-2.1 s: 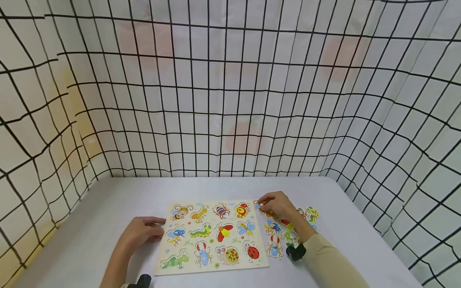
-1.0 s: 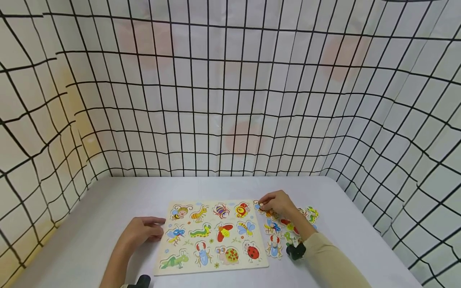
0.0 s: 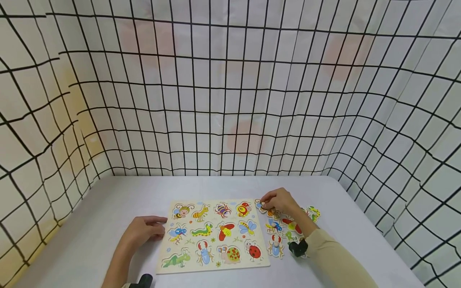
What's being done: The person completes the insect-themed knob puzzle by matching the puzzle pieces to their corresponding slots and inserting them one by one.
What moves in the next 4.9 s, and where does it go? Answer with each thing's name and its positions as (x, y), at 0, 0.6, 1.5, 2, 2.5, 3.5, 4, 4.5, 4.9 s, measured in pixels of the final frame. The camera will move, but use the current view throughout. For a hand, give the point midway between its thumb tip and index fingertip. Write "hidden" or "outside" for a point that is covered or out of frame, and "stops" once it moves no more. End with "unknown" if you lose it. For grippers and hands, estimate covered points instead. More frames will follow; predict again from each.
bee puzzle piece: (263, 206) (262, 204) (244, 199) (228, 204) (214, 204) (185, 209) (180, 210) stops
right hand: (265, 203) (265, 201) (244, 198) (230, 203) (216, 203) (189, 208) (185, 210) stops

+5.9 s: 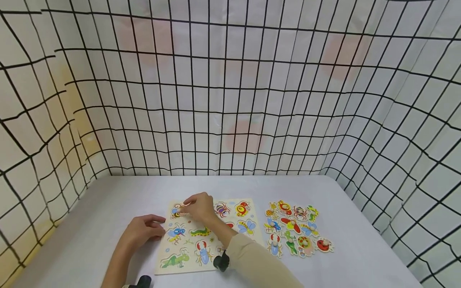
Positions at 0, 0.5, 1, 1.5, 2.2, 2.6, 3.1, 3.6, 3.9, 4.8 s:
right hand: (187, 206) (203, 201) (224, 199) (245, 197) (269, 203) (272, 207) stops

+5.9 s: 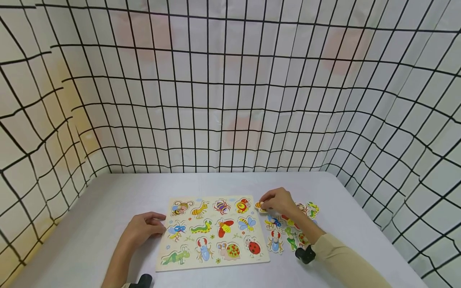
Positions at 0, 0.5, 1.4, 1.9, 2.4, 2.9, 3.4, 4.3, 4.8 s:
orange ant puzzle piece: (261, 206) (252, 204) (226, 206) (213, 207) (205, 209) (199, 210) stops
right hand: (264, 203) (255, 203) (228, 204) (215, 205) (208, 207) (203, 208) stops

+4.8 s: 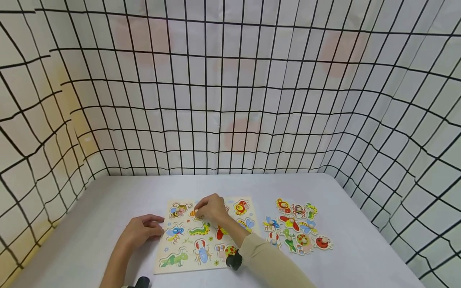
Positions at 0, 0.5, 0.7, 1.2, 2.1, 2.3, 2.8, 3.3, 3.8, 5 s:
right hand: (199, 212) (199, 212) (199, 212) (200, 212) (219, 202) (226, 199) (243, 197) (258, 194) (271, 192) (301, 200)

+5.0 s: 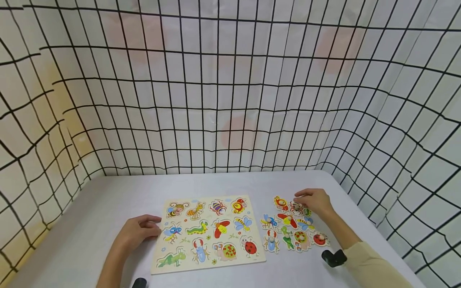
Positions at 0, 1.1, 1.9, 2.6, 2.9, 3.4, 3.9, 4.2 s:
spider puzzle piece: (296, 207) (296, 208) (296, 208) (296, 208) (296, 208) (296, 205) (288, 201) (280, 200)
right hand: (298, 197) (299, 204) (298, 206) (298, 206) (299, 205) (298, 202) (290, 198) (281, 196)

